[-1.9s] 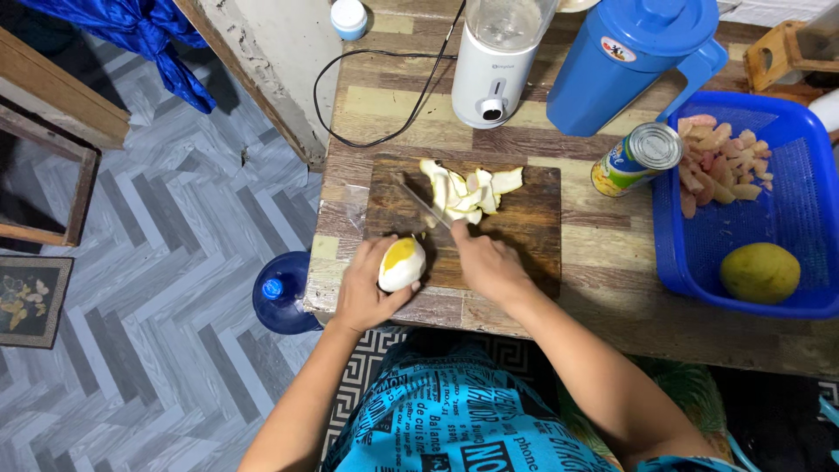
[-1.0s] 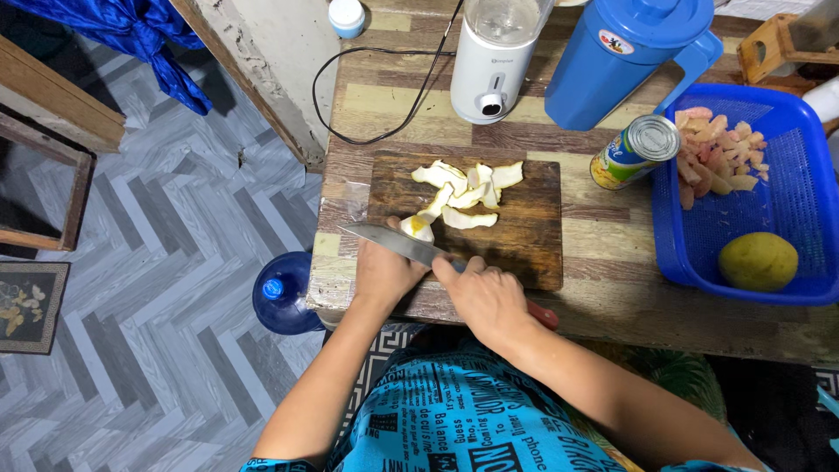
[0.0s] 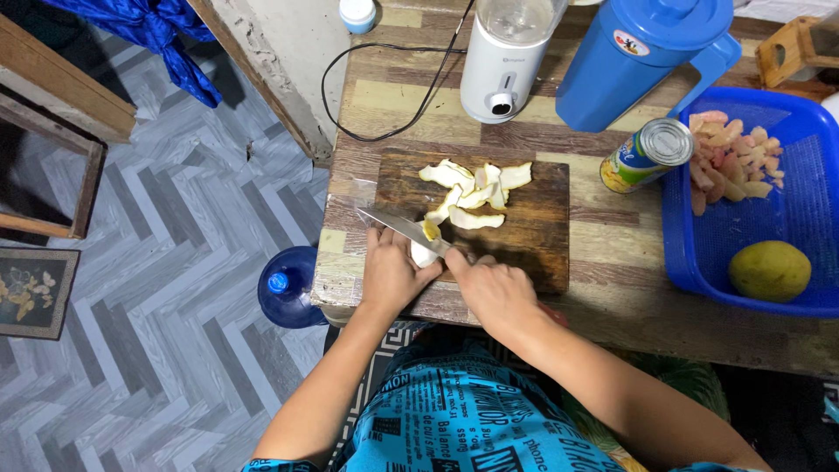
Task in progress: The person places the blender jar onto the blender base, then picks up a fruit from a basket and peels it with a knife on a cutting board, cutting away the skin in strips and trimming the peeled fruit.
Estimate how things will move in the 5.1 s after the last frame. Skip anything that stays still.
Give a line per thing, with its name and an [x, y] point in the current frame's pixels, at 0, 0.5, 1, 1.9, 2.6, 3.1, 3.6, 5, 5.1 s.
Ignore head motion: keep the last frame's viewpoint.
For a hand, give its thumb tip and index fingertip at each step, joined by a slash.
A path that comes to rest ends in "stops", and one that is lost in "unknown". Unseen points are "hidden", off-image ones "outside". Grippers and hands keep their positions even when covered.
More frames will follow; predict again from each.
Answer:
peeled pomelo: [425, 246] [424, 248] [419, 250] [384, 240] [391, 226] [436, 200] [423, 203] [435, 190] [437, 192]
large knife with red handle: [426, 239] [432, 234] [428, 219] [528, 212] [507, 217] [513, 231] [515, 207] [449, 221] [448, 222]
left hand: [436, 267]/[414, 232] [435, 270]/[411, 224] [429, 270]/[411, 222] [398, 253]/[373, 222] [402, 228]/[383, 200] [427, 210]/[421, 181] [408, 193]/[426, 182] [427, 210]/[424, 179] [438, 219]/[427, 179]
right hand: [475, 276]/[458, 251] [485, 274]/[470, 248] [483, 263]/[472, 244] [521, 225]/[516, 206] [508, 234]/[495, 209] [508, 248]/[492, 232] [525, 198]/[487, 197] [455, 246]/[463, 183] [455, 245]/[463, 182]

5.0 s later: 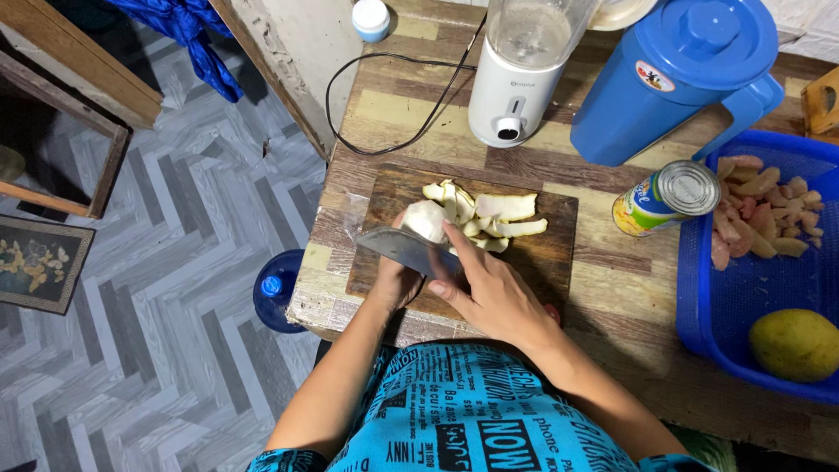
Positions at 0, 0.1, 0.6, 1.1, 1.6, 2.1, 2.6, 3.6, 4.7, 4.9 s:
large knife with red handle: [430, 260] [429, 261] [428, 263] [429, 262] [422, 254] [458, 231] [422, 250] [428, 241] [430, 256] [429, 253]
left hand: [411, 244]/[416, 207] [422, 255]/[419, 208] [430, 255]/[423, 204] [437, 252]/[426, 214] [430, 247]/[435, 234] [423, 246]/[430, 224] [419, 243]/[428, 229] [422, 249]/[427, 234] [423, 251]/[424, 224] [426, 253]/[427, 234]
right hand: [433, 288]/[451, 220] [433, 287]/[451, 219] [435, 290]/[453, 218] [433, 284]/[452, 223] [421, 276]/[449, 222] [452, 230]/[452, 220] [428, 272]/[441, 223] [432, 266]/[443, 216] [433, 282]/[435, 213] [435, 276]/[435, 219]

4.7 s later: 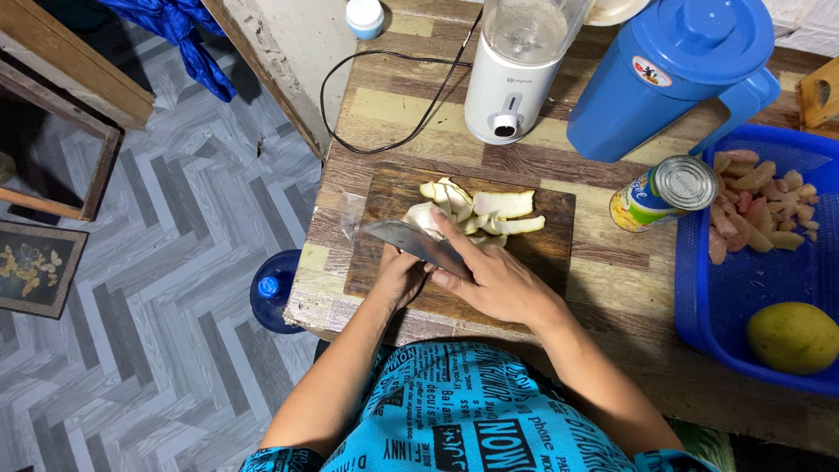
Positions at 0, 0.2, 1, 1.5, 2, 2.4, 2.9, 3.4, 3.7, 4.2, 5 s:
peeled pomelo: [422, 222] [422, 222] [424, 237] [425, 244] [424, 254] [406, 247] [414, 238] [418, 235] [423, 233] [422, 233] [411, 238]
large knife with red handle: [430, 250] [428, 247] [446, 203] [453, 202] [469, 197] [503, 184] [486, 203] [483, 202] [482, 205] [480, 213] [432, 239]
left hand: [423, 246]/[423, 219] [426, 248]/[427, 229] [439, 258]/[431, 217] [435, 271]/[433, 215] [419, 281]/[439, 221] [394, 270]/[414, 218] [405, 256]/[416, 212] [410, 261]/[419, 212] [422, 257]/[423, 212] [423, 250]/[422, 213] [399, 254]/[416, 223]
right hand: [433, 277]/[434, 207] [435, 270]/[434, 213] [445, 233]/[455, 190] [452, 223]/[466, 187] [463, 213]/[480, 182] [496, 202]/[512, 179] [481, 219]/[490, 197] [478, 220]/[489, 199] [477, 226]/[488, 206] [476, 235]/[486, 208] [441, 267]/[443, 222]

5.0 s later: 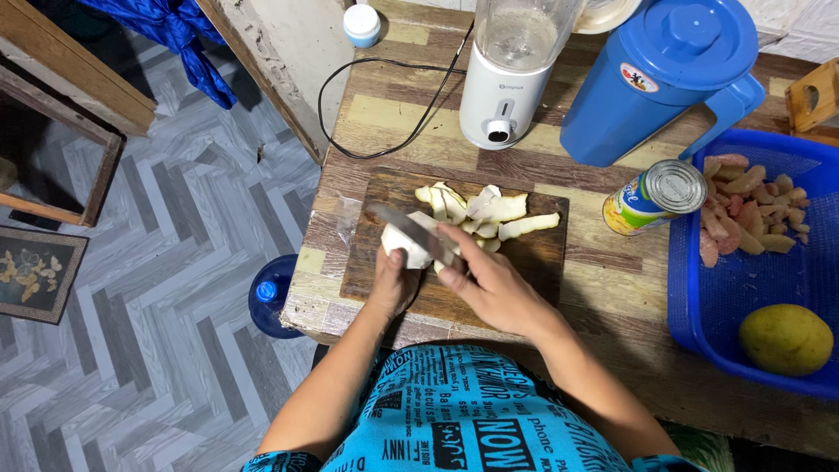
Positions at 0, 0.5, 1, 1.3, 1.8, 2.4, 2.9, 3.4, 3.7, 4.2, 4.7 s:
peeled pomelo: [409, 241] [409, 234] [410, 231] [408, 228] [408, 230] [406, 228] [407, 225] [409, 227] [410, 233] [405, 225] [407, 223]
large knife with red handle: [430, 243] [414, 264] [410, 258] [408, 251] [414, 245] [408, 238] [408, 234] [413, 235] stops
left hand: [397, 257]/[414, 226] [393, 251]/[416, 230] [405, 245]/[413, 229] [402, 241]/[412, 228] [398, 240]/[411, 217] [410, 233]/[409, 213] [414, 232]/[412, 215] [412, 231]/[413, 216] [412, 235]/[415, 219] [413, 233]/[398, 214] [417, 231]/[414, 211]
right hand: [439, 270]/[441, 225] [422, 290]/[431, 222] [421, 281]/[422, 220] [421, 279]/[419, 217] [426, 266]/[425, 215] [418, 260]/[421, 224] [421, 255]/[432, 223] [422, 258]/[441, 236] [419, 259]/[439, 241] [418, 259]/[430, 227] [420, 264]/[438, 237]

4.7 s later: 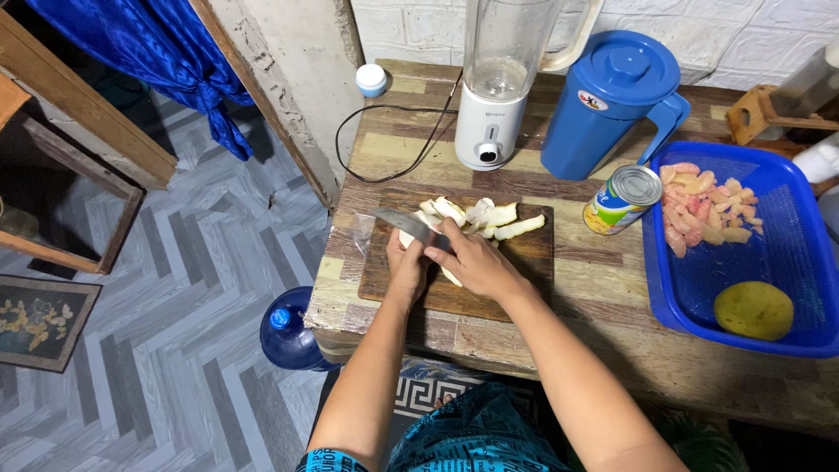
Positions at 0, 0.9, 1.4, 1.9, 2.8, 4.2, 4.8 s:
peeled pomelo: [416, 229] [416, 230] [415, 233] [421, 231] [419, 248] [427, 189] [424, 195]
large knife with red handle: [425, 233] [427, 239] [444, 247] [464, 261] [470, 263] [478, 217] [471, 220]
left hand: [424, 235]/[420, 220] [421, 238]/[409, 218] [426, 236]/[411, 221] [429, 232]/[414, 221] [441, 251]/[400, 236] [438, 188]/[426, 188] [435, 196]/[422, 185]
right hand: [429, 250]/[443, 232] [431, 261]/[434, 213] [434, 252]/[434, 211] [448, 247]/[443, 218] [452, 249]/[438, 231] [460, 195]/[453, 186] [454, 207]/[447, 184]

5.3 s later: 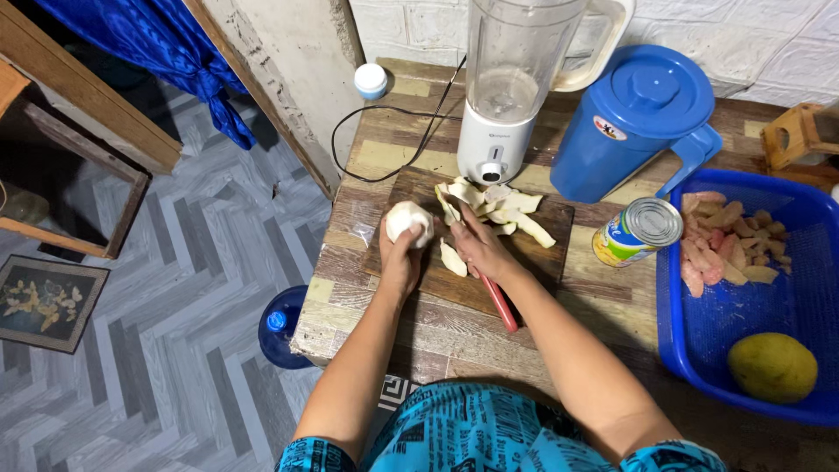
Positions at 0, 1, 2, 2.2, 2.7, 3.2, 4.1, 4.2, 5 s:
large knife with red handle: [472, 253] [437, 245] [453, 247] [452, 250] [426, 253] [432, 242] [452, 239] [454, 239] [465, 240]
left hand: [415, 228]/[407, 210] [421, 232]/[402, 206] [420, 233]/[402, 206] [414, 230]/[399, 201] [417, 232]/[403, 200] [411, 235]/[395, 207] [403, 243]/[399, 207] [400, 243]/[400, 207] [385, 237]/[403, 205]
right hand: [455, 221]/[462, 193] [423, 243]/[423, 208] [441, 223]/[422, 209] [440, 240]/[429, 203] [411, 265]/[421, 199] [415, 239]/[413, 204] [433, 214]/[418, 203] [434, 214]/[419, 203] [448, 209]/[436, 193]

